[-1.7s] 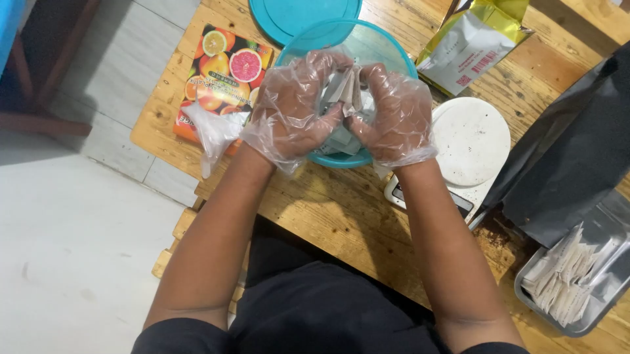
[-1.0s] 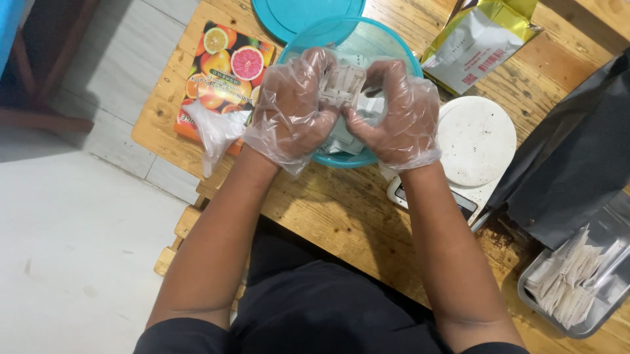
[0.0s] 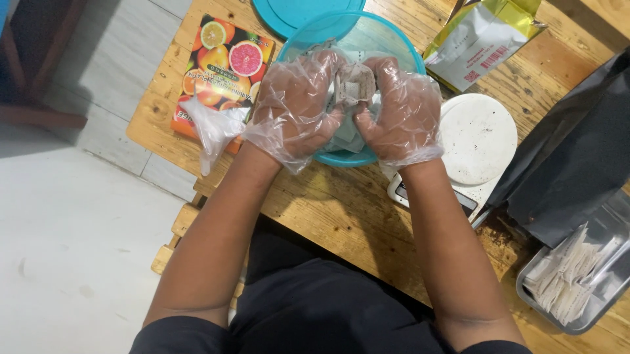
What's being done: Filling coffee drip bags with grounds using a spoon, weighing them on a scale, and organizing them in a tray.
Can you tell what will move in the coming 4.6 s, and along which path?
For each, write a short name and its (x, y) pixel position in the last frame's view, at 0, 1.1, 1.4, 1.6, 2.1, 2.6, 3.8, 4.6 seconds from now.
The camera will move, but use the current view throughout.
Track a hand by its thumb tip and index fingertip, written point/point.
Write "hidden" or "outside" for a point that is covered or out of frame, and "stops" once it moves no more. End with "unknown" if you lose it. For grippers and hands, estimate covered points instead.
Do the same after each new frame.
left hand: (345, 103)/(332, 52) (339, 108)/(330, 53) (337, 108)/(329, 50) (333, 108)/(331, 51) (341, 110)/(333, 54) (338, 111)/(335, 58) (338, 114)/(333, 64) (341, 113)/(331, 78)

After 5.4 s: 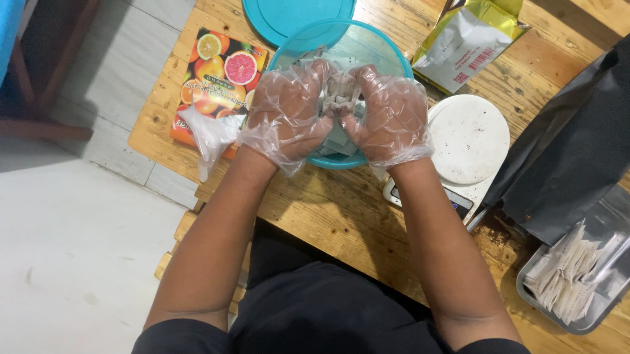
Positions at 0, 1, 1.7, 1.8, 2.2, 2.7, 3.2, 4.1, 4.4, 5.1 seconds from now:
white paper drip coffee bag: (342, 90) (382, 95) (530, 144) (545, 151) (537, 167) (485, 208) (478, 211) (490, 222) (502, 230) (514, 225)
left hand: (329, 118)/(321, 63) (372, 94)/(371, 68) (512, 153)/(531, 127) (525, 162)/(538, 137) (517, 172)/(537, 149) (472, 212)/(477, 195) (468, 216)/(477, 199) (476, 224)/(485, 209) (491, 232)/(501, 218) (501, 227)/(513, 210)
right hand: (343, 104)/(356, 78) (381, 101)/(388, 81) (521, 150)/(537, 131) (534, 158)/(551, 139) (522, 169)/(550, 153) (474, 212)/(496, 196) (466, 220)/(486, 200) (473, 219)/(476, 226) (489, 229)/(497, 236) (488, 229)/(499, 225)

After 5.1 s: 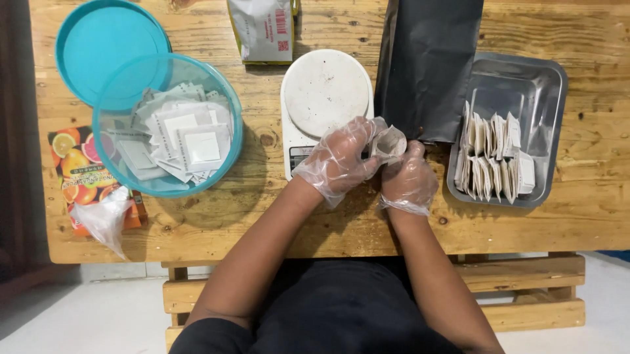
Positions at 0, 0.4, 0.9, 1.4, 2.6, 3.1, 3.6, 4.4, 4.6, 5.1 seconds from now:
white paper drip coffee bag: (390, 146) (387, 145) (387, 139) (388, 141) (381, 151) (380, 154) (367, 147) (331, 102) (326, 100) (323, 104)
long metal spoon: hidden hidden hidden hidden (408, 147) (412, 167) (410, 174) (377, 127) (369, 121) (366, 126)
left hand: (379, 155)/(384, 133) (381, 155)/(385, 124) (381, 152)/(387, 120) (382, 151)/(390, 122) (390, 162)/(381, 136) (386, 167)/(377, 139) (375, 162)/(361, 129) (349, 113)/(326, 101) (348, 107)/(319, 93) (341, 109)/(315, 92)
right hand: (401, 157)/(410, 147) (415, 135)/(418, 142) (408, 136)/(412, 139) (394, 137)/(401, 141) (415, 157)/(411, 160) (428, 184)/(425, 185) (432, 197)/(430, 198) (402, 149)/(400, 153) (400, 143)/(393, 142) (399, 149)/(394, 150)

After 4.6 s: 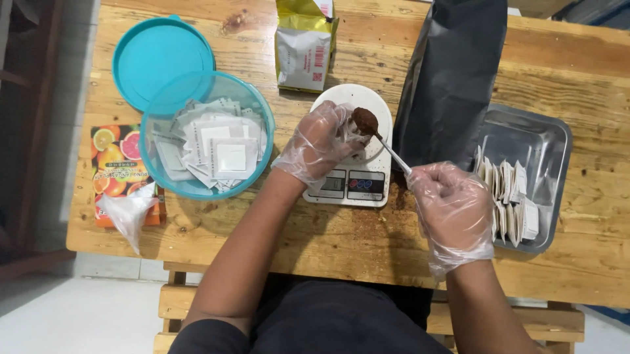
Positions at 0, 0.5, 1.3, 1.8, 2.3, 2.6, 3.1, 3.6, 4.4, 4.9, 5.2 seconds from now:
white paper drip coffee bag: (354, 130) (351, 133) (349, 131) (354, 128) (354, 135) (367, 153) (409, 195) (407, 187) (404, 171) stops
long metal spoon: (393, 153) (390, 157) (354, 131) (363, 128) (428, 141) (472, 164) (485, 202) (446, 188) hidden hidden hidden
left hand: (374, 138)/(349, 123) (367, 139)/(344, 121) (366, 134)/(354, 122) (365, 139)/(349, 118) (364, 146)/(344, 128) (373, 164)/(362, 145) (406, 202)/(406, 179) (410, 196)/(402, 178) (410, 183)/(408, 156) stops
right hand: (420, 176)/(413, 174) (420, 181)/(414, 182) (357, 127)/(351, 127) (365, 131)/(359, 134) (476, 137)/(462, 134) (525, 163)/(505, 165) (559, 202)/(533, 195) (452, 198)/(451, 196) (422, 176)/(428, 174) (408, 185)/(419, 182) (403, 181)/(419, 175)

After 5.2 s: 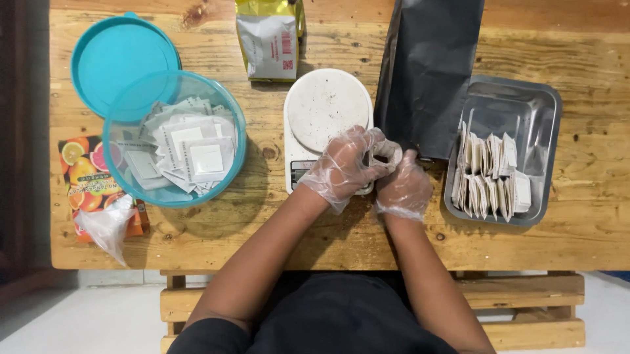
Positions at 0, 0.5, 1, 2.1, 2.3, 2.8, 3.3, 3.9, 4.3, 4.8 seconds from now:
white paper drip coffee bag: (385, 155) (393, 160) (392, 167) (391, 165) (390, 167) (392, 173) (389, 176) (388, 166) (383, 161) (374, 156)
long metal spoon: hidden hidden hidden hidden hidden (409, 169) (422, 196) (447, 202) (429, 193) (407, 168)
left hand: (388, 169)/(385, 140) (399, 173)/(396, 148) (394, 176)/(392, 153) (397, 177)/(389, 154) (400, 182)/(390, 159) (400, 185)/(388, 165) (396, 188)/(382, 164) (390, 183)/(381, 158) (392, 176)/(385, 152) (380, 168)/(377, 147)
right hand: (390, 166)/(406, 158) (401, 158)/(414, 164) (410, 161)/(419, 159) (402, 165)/(404, 170) (406, 163)/(405, 169) (414, 178)/(410, 173) (439, 215)/(431, 207) (473, 231)/(467, 216) (459, 217)/(450, 215) (434, 168)/(425, 171)

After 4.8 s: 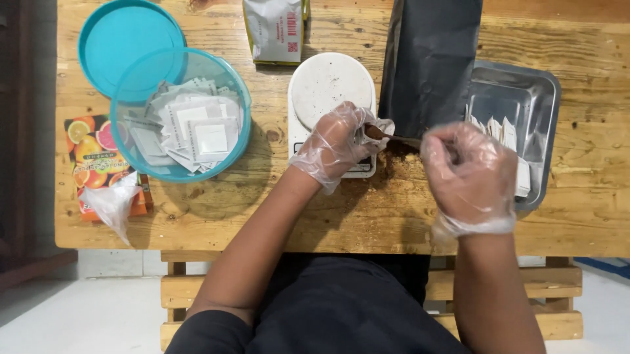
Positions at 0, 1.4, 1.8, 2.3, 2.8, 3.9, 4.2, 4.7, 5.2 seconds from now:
white paper drip coffee bag: (377, 133) (359, 131) (359, 138) (377, 157) (371, 149) (357, 135) (348, 116) (334, 94) (336, 90)
long metal spoon: (409, 140) (393, 112) (484, 124) (460, 155) (411, 157) hidden hidden hidden hidden
left hand: (383, 145)/(380, 124) (377, 137)/(354, 123) (367, 149)/(357, 125) (381, 168)/(376, 143) (375, 154)/(376, 132) (358, 143)/(362, 122) (336, 120)/(331, 101) (328, 94)/(322, 100) (323, 92)/(322, 98)
right hand: (436, 139)/(427, 142) (412, 94)/(400, 108) (523, 114)/(501, 113) (469, 157)/(473, 158) (396, 153)/(411, 141) (367, 137)/(365, 134) (365, 113)/(364, 114) (347, 105)/(344, 108) (344, 100)/(339, 104)

